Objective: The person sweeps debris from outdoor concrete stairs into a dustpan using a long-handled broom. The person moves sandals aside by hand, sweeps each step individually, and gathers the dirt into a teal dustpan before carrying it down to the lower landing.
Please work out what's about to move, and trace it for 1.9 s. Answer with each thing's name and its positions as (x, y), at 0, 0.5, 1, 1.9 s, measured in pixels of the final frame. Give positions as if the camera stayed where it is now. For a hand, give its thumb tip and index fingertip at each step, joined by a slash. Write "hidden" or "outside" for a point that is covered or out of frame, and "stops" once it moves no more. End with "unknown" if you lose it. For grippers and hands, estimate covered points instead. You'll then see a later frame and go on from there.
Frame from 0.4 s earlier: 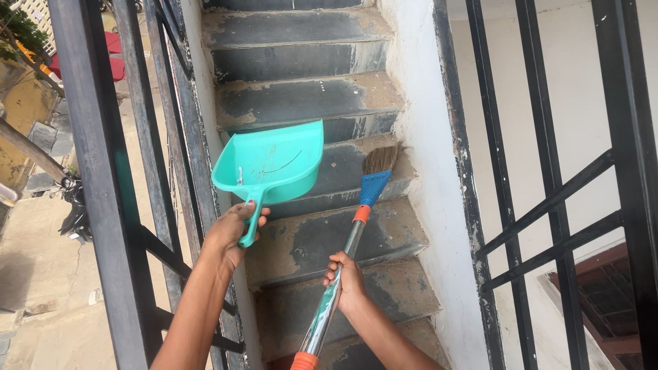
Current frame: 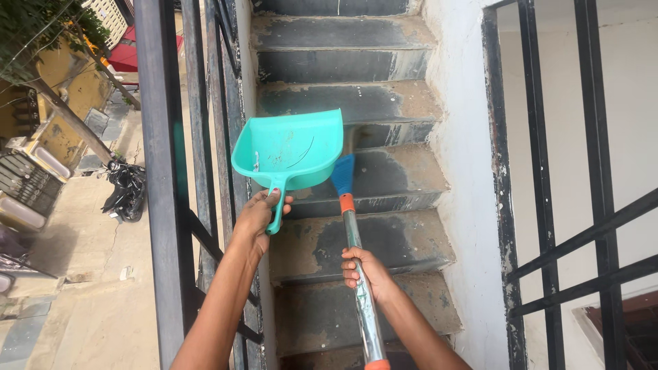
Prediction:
long-handled broom with blue head: (353, 234) (333, 243) (380, 233) (421, 236)
right hand: (349, 253)/(354, 253) (338, 268)/(337, 264) (381, 254)/(379, 250) (411, 247)/(408, 245)

